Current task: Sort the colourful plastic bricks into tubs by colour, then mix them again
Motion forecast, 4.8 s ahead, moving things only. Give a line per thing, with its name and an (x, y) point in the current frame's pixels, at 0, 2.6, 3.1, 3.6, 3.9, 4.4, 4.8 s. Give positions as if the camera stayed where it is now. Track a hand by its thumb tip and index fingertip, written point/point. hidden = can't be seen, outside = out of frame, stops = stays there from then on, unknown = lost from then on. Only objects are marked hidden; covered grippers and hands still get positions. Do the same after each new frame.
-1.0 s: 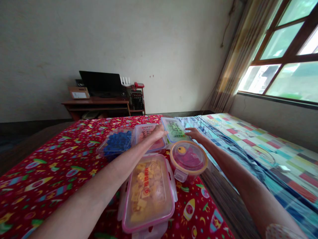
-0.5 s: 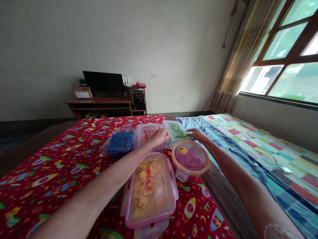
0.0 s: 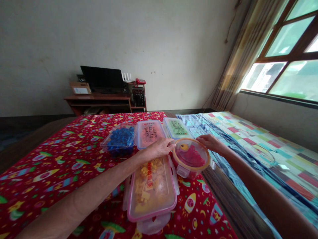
round tub of pink bricks with orange-rimmed lid: (191, 157) (196, 164) stops
left hand: (175, 145)/(175, 147) (165, 140)/(171, 137) unknown
right hand: (196, 138)/(195, 143) (188, 136)/(187, 132) (187, 134)/(186, 134) (177, 133)/(173, 126) (171, 138)/(167, 132) (172, 138)/(168, 133) (163, 147)/(154, 137)

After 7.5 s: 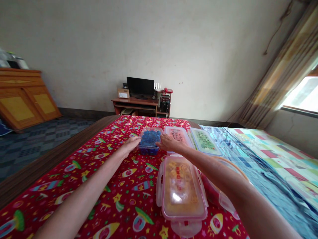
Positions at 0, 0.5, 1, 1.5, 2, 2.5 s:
left hand: (142, 141)/(143, 139) (145, 138)/(150, 132) (145, 138)/(150, 133) (155, 142)/(165, 138) (164, 159)/(171, 149) (169, 159)/(175, 150)
right hand: (157, 144)/(159, 140) (159, 143)/(160, 143) (158, 143)/(159, 142) (196, 140)/(192, 139) (196, 154)/(191, 152) (191, 153)/(187, 148)

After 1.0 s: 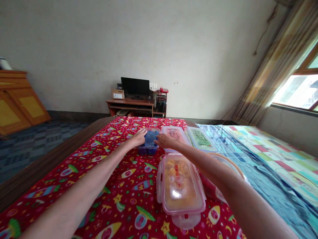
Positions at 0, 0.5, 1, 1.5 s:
left hand: (143, 138)/(147, 133) (153, 141)/(163, 138) (162, 158)/(169, 148) (167, 157)/(172, 149)
right hand: (156, 142)/(157, 141) (192, 138)/(188, 137) (194, 152)/(188, 149) (189, 151)/(184, 147)

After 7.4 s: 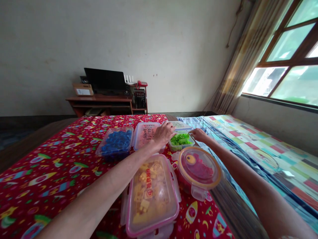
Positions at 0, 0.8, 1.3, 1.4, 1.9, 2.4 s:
clear rectangular lid with blue rim: (179, 126) (178, 131) stops
left hand: (175, 134)/(175, 132) (176, 143)/(176, 141) (171, 149)/(177, 140) (170, 148)/(176, 139) (169, 145)/(174, 142) (168, 144)/(173, 141)
right hand: (193, 135)/(190, 137) (193, 133)/(191, 134) (191, 137)/(192, 141) (191, 136)/(192, 140) (191, 138)/(195, 142) (190, 138)/(196, 142)

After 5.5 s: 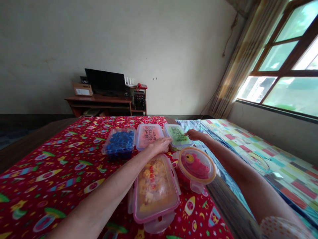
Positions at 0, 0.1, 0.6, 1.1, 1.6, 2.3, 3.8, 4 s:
right hand: (192, 138)/(184, 137) (191, 138)/(184, 136) (191, 157)/(184, 147) (190, 163)/(182, 156) (224, 184)/(217, 181) (201, 187)/(201, 181) (194, 181)/(190, 166) (196, 175)/(190, 163)

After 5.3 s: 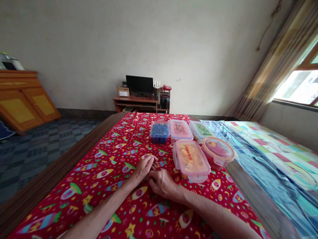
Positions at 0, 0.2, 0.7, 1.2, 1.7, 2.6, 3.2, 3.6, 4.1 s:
clear rectangular lid with blue rim: (201, 129) (201, 129) (201, 129) (201, 129) (201, 129) (198, 126) (207, 120) (207, 121) (205, 102)
left hand: (156, 158)/(157, 162) (155, 159)/(157, 163) (155, 162)/(158, 166) (155, 162)/(158, 166) (157, 164)/(159, 168) (156, 162)/(161, 166) (158, 162)/(161, 166) (158, 162)/(161, 166) (158, 145)/(161, 145)
right hand: (152, 181)/(151, 184) (151, 182)/(148, 184) (151, 185)/(148, 185) (150, 185)/(148, 185) (168, 157)/(168, 160) (200, 130)/(199, 129) (214, 121)/(211, 119) (213, 120)/(211, 119) (217, 103)/(214, 103)

